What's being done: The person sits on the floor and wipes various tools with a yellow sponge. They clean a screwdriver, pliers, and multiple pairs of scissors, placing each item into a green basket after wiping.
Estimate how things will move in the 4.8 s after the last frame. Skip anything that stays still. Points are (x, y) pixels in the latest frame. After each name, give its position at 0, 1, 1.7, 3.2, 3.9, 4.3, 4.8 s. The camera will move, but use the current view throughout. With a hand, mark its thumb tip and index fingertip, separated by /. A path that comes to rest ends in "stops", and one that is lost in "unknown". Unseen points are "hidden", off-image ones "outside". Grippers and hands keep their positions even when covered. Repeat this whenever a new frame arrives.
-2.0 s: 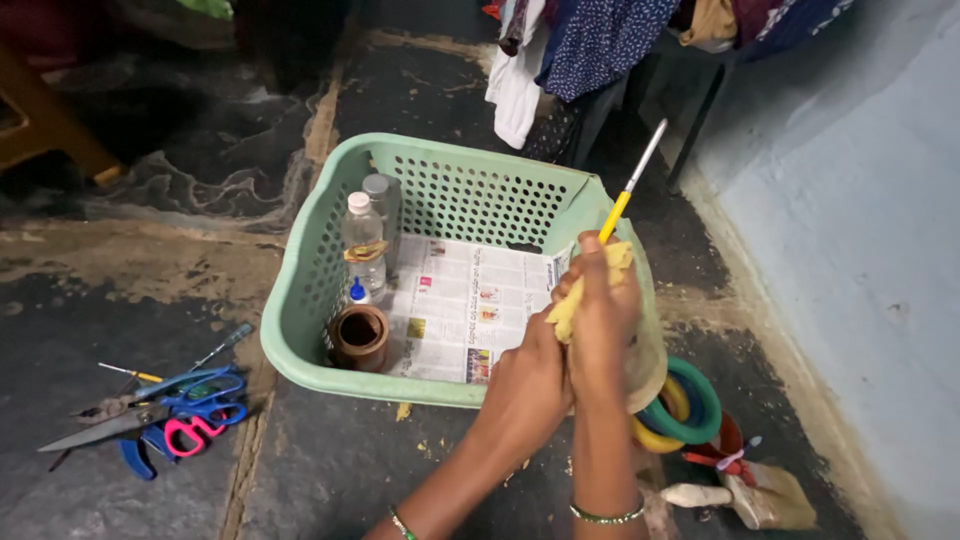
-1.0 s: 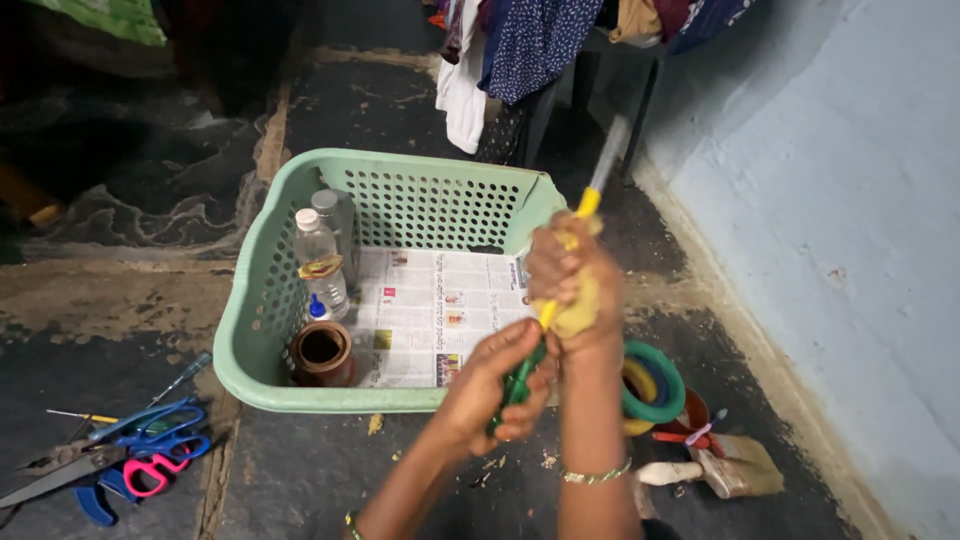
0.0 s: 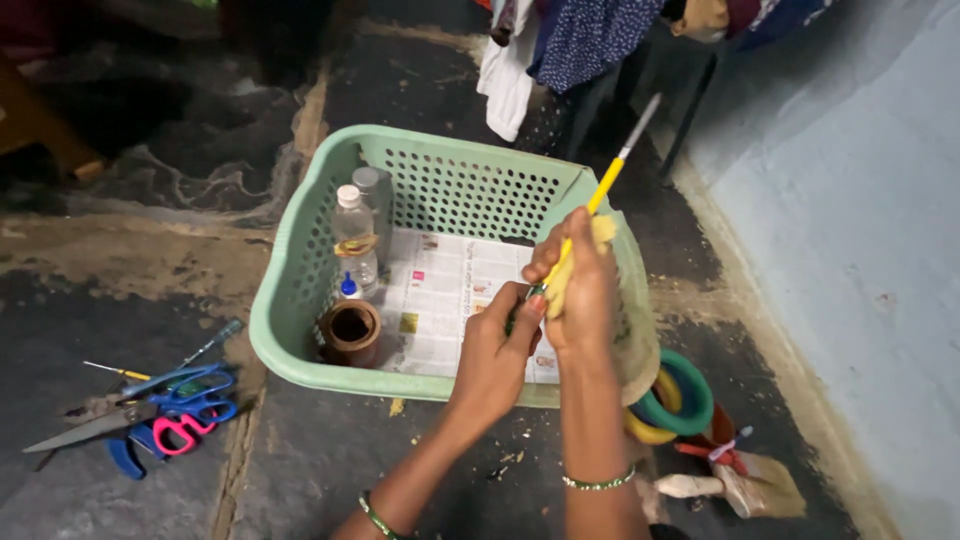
yellow sponge: (576, 262) (458, 295) (418, 321) (411, 323) (422, 300) (429, 285) (346, 261)
long green-handled screwdriver with yellow shaft: (588, 213) (432, 270) (398, 277) (390, 281) (391, 283) (367, 308) (367, 308)
left hand: (536, 300)/(535, 315) (433, 327)/(418, 319) (411, 372)/(403, 352) (396, 361)/(393, 349) (402, 353)/(396, 337) (409, 305)/(402, 283) (59, 276)/(57, 281)
right hand: (585, 212)/(567, 241) (427, 284)/(444, 279) (396, 315)/(411, 305) (396, 314)/(402, 318) (397, 314)/(407, 321) (402, 260)/(409, 272) (339, 216)/(329, 221)

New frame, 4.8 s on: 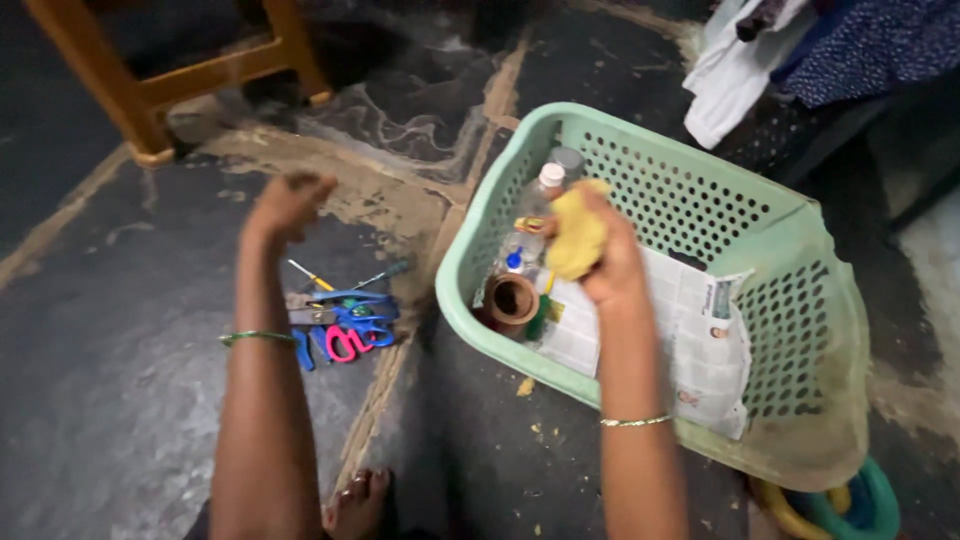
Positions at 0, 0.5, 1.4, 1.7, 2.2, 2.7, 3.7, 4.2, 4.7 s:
yellow sponge: (574, 231) (475, 270) (509, 254) (563, 201) (731, 353) (738, 371) outside outside (923, 344)
short green-handled screwdriver with yellow shaft: (326, 285) (345, 255) (399, 175) (535, 178) (772, 319) (779, 250) (900, 333) (894, 376) (868, 343)
left hand: (333, 179)/(324, 183) (321, 266)/(306, 256) (368, 121)/(379, 120) (503, 116)/(519, 117) (756, 169)/(768, 212) (738, 101)/(753, 135) (833, 379)/(793, 364) (834, 366)/(829, 435) (827, 378)/(818, 346)
right hand: (587, 187)/(570, 188) (475, 227)/(462, 228) (530, 211)/(510, 199) (563, 199)/(587, 160) (724, 266)/(692, 302) (759, 301)/(722, 313) outside outside (904, 292)/(925, 300)

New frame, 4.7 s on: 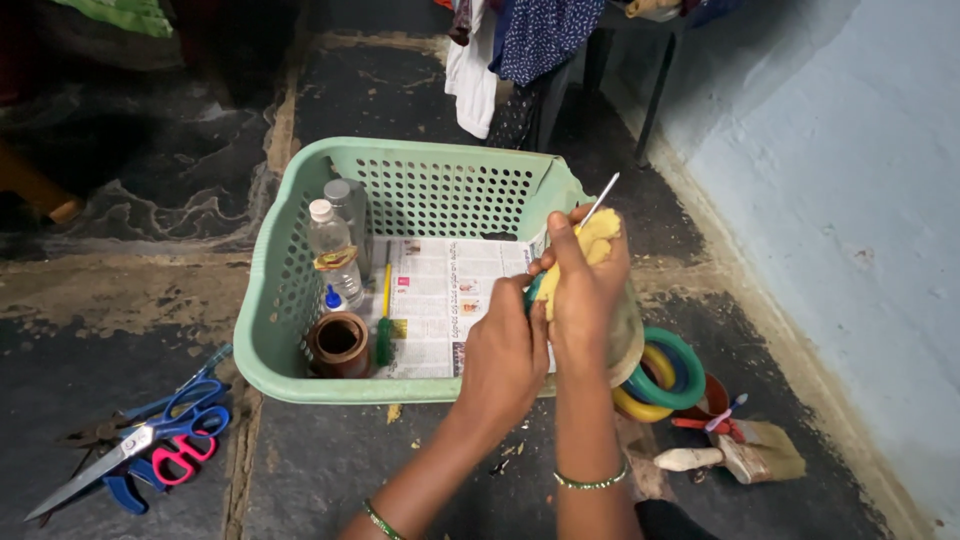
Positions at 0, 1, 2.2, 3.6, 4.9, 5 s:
yellow sponge: (582, 252) (489, 278) (503, 325) (464, 234) (404, 295) (404, 296)
short green-handled screwdriver with yellow shaft: (552, 267) hidden (462, 246) (444, 215) (387, 298) (389, 299)
left hand: (537, 307)/(526, 285) (486, 211)/(495, 192) (425, 158)/(461, 161) (422, 262)/(419, 268) (402, 371)/(400, 347) (399, 368)/(399, 344)
right hand: (554, 220)/(570, 219) (485, 276)/(492, 250) (501, 268)/(492, 279) (438, 206)/(447, 211) (383, 299)/(400, 284) (383, 301)/(402, 282)

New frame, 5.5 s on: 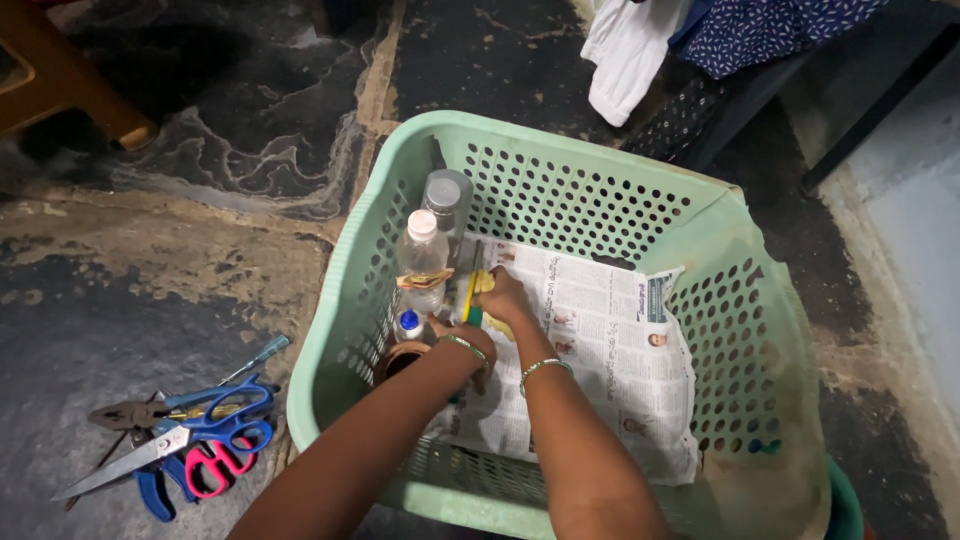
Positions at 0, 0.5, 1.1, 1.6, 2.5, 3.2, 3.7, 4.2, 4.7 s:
yellow sponge: (489, 297) (508, 305) (575, 251) (357, 354) (307, 395) (313, 393) (313, 393) (307, 395) (422, 348)
translucent yellow tester screwdriver: (192, 413) (192, 413) (192, 413) (192, 413) (192, 413) (192, 413) (192, 413) (176, 359) hidden
rusty pliers with blue handles: (153, 409) (153, 409) (153, 409) (144, 416) (130, 427) (145, 511) (115, 496) stops
left hand: (476, 397)/(479, 366) (478, 391)/(478, 354) (532, 358)/(521, 297) (176, 285)/(187, 246) (211, 394)/(219, 381) (165, 488)/(163, 467) (171, 403)/(180, 390) (174, 372)/(165, 365) (365, 306)/(371, 283)
right hand: (472, 301)/(494, 273) (483, 299)/(510, 279) (574, 223)/(568, 222) (370, 303)/(336, 318) (307, 343)/(282, 355) (314, 342)/(290, 352) (316, 341)/(289, 353) (313, 344)/(285, 354) (385, 354)/(430, 300)

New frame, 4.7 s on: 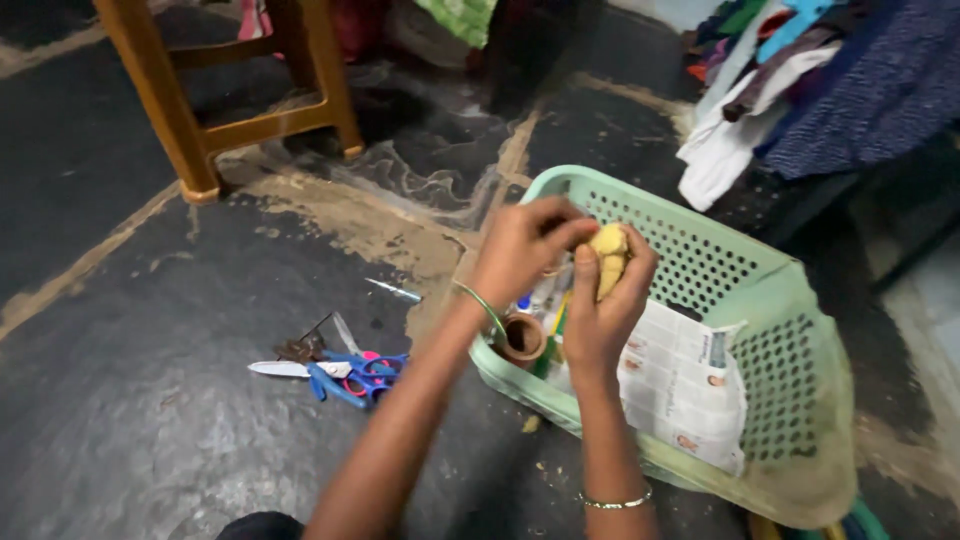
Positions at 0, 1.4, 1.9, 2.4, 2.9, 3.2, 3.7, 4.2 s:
yellow sponge: (607, 256) (894, 386) outside (919, 378) (899, 393) (907, 390) (900, 377) (951, 374)
translucent yellow tester screwdriver: hidden (888, 371) (894, 428) (866, 374) (839, 422) (835, 408) (861, 376) (882, 401)
left hand: (585, 227)/(583, 222) (853, 386)/(826, 364) (854, 441)/(815, 454) (823, 399)/(798, 406) (829, 415)/(826, 439) (823, 432)/(804, 405) (821, 416)/(815, 398) (842, 428)/(829, 419)
right hand: (590, 253)/(616, 234) (879, 352)/(886, 350) outside (896, 336)/(905, 346) (912, 350)/(910, 355) (901, 345)/(912, 355) (873, 338)/(886, 344) outside/(950, 334)

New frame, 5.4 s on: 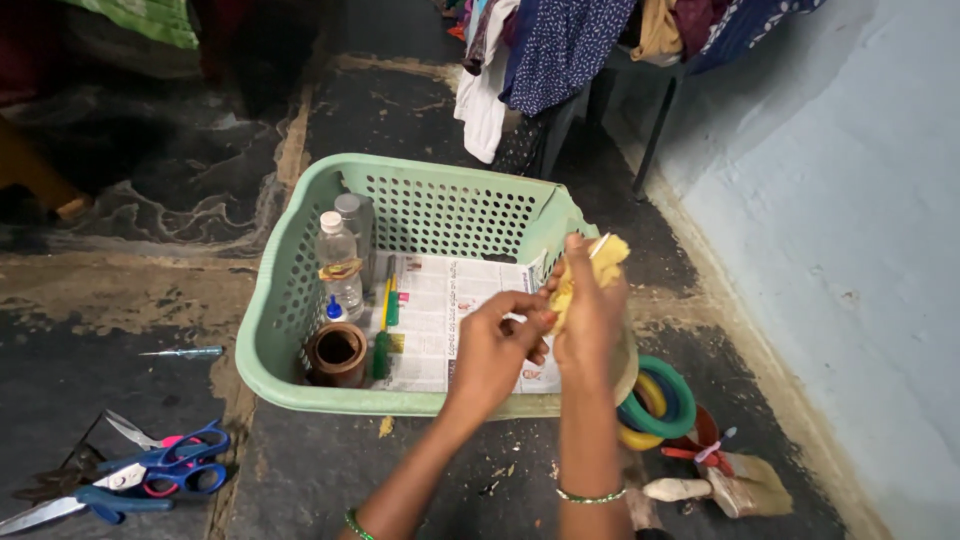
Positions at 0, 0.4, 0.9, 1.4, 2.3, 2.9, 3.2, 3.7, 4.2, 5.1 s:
yellow sponge: (594, 270) (632, 260) (572, 282) (580, 280) (542, 252) (571, 251) (592, 270) (607, 278) (605, 266) (579, 269)
translucent yellow tester screwdriver: (567, 285) (583, 313) (549, 302) (562, 284) (531, 252) (551, 264) (573, 282) (587, 291) (581, 288) (552, 284)
left hand: (550, 316)/(548, 308) (561, 339)/(557, 327) (542, 308)/(540, 300) (528, 309)/(536, 295) (520, 290)/(526, 298) (537, 299)/(539, 313) (555, 320)/(554, 318) (554, 317)/(551, 351) (566, 319)/(548, 343) (545, 299)/(539, 307)
right hand: (576, 242)/(575, 251) (643, 209)/(635, 229) (550, 252)/(556, 252) (581, 241)/(571, 247) (558, 254)/(549, 231) (565, 242)/(558, 247) (599, 232)/(586, 241) (626, 227)/(613, 245) (601, 239)/(589, 254) (568, 245)/(560, 257)

